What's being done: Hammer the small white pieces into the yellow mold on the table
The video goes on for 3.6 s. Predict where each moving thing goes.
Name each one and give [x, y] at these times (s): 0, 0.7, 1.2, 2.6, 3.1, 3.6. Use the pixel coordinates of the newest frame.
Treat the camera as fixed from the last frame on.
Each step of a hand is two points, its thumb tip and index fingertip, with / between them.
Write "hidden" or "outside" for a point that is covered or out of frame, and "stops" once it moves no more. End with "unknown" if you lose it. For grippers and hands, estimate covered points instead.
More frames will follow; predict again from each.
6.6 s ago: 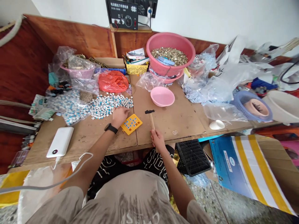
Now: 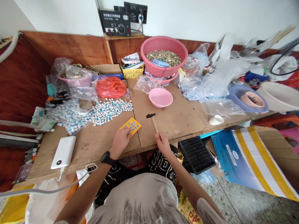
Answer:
small wooden-handled hammer: [154, 124] [144, 133] [148, 132] [151, 123] stops
left hand: [129, 134]/[132, 132] [127, 137]/[127, 134] [129, 133]/[130, 134] [114, 114]/[115, 114] [120, 116]/[120, 116] [133, 138]/[131, 129]
right hand: [155, 134]/[156, 139] [147, 145]/[147, 148] [150, 144]/[151, 149] [151, 133]/[153, 139] unknown

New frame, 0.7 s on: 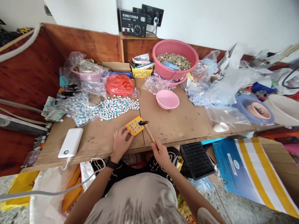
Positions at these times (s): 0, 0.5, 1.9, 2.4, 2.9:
small wooden-handled hammer: [149, 132] [153, 132] [157, 123] stops
left hand: [133, 134]/[132, 132] [135, 131]/[135, 132] [122, 111]/[122, 111] [127, 113]/[127, 113] [138, 136]/[137, 127]
right hand: [152, 144]/[151, 147] [155, 143]/[155, 149] [157, 133]/[157, 139] unknown

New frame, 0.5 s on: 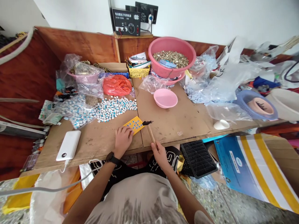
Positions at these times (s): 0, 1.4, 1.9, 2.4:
small wooden-handled hammer: [151, 132] [155, 123] stops
left hand: [132, 132]/[133, 132] [119, 112]/[119, 112] [124, 114]/[124, 114] [136, 137]/[134, 128]
right hand: [152, 143]/[153, 149] [154, 133]/[155, 139] unknown

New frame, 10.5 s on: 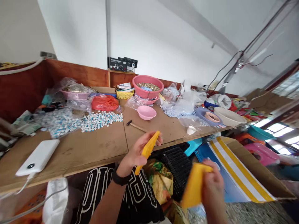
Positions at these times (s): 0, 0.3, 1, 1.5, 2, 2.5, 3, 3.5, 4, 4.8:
yellow perforated mold plate: [148, 150] [115, 140] [120, 138] [106, 138] [111, 134] [117, 134] [116, 136] [115, 139] [111, 134] [121, 133]
yellow mold backing plate: [195, 185] [121, 141] [135, 130] [109, 137] [121, 131] [121, 133] [120, 134] [120, 137] [116, 134] [124, 134]
left hand: [144, 159]/[157, 135] [123, 154]/[118, 125] [124, 137]/[120, 128] [112, 139]/[104, 127] [120, 145]/[110, 123] [124, 146]/[116, 124] [122, 145]/[114, 125] [121, 144]/[115, 127] [119, 137]/[118, 129] [128, 137]/[124, 135]
right hand: [205, 164]/[202, 163] [123, 124]/[122, 115] [131, 133]/[137, 119] [115, 131]/[114, 135] [121, 144]/[121, 126] [120, 146]/[120, 127] [119, 147]/[118, 128] [120, 145]/[118, 130] [115, 145]/[117, 129] [139, 127]/[140, 124]

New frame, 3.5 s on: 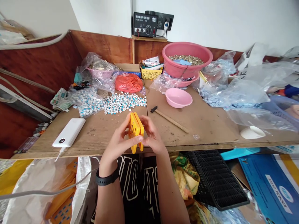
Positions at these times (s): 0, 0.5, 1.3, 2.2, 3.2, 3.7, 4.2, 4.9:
small wooden-handled hammer: [169, 119] [169, 119] [169, 119] [166, 131] [173, 136] [169, 140] [171, 141] [170, 143]
yellow perforated mold plate: [134, 131] [130, 123] [143, 122] [142, 124] [145, 125] [144, 126] stops
yellow mold backing plate: [140, 129] [136, 124] [146, 124] [142, 126] [145, 127] [144, 128] stops
left hand: [141, 139]/[134, 114] [138, 130]/[139, 117] [151, 129]/[146, 125] [143, 129]/[142, 122] [141, 128]/[138, 122] [142, 128]/[141, 120] [141, 128]/[140, 124] [139, 128]/[135, 126]
right hand: [139, 142]/[138, 119] [133, 138]/[138, 117] [166, 116]/[168, 112] [172, 142]/[170, 134] [177, 151]/[175, 141] [179, 154]/[176, 146] [179, 156]/[178, 148] [178, 158]/[175, 150]

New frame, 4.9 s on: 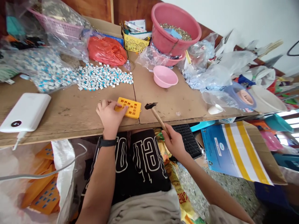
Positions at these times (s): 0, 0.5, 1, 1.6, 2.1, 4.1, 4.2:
small wooden-handled hammer: [159, 118] [147, 123] [154, 117] [149, 118] [149, 119] [153, 99] [155, 98]
yellow perforated mold plate: [129, 108] [131, 108] [130, 105] [108, 103] [126, 102] stops
yellow mold backing plate: [129, 110] [131, 110] [131, 107] [108, 105] [126, 104] stops
left hand: [125, 108]/[120, 106] [119, 105]/[120, 103] [127, 113]/[122, 101] [125, 109]/[94, 93] [127, 107]/[119, 103] [110, 86]/[110, 88] [112, 87]/[111, 89]
right hand: [163, 132]/[160, 126] [153, 135]/[150, 129] [154, 130]/[152, 128] [150, 131]/[149, 127] [150, 131]/[149, 127] [156, 105]/[151, 106] [156, 105]/[152, 105]

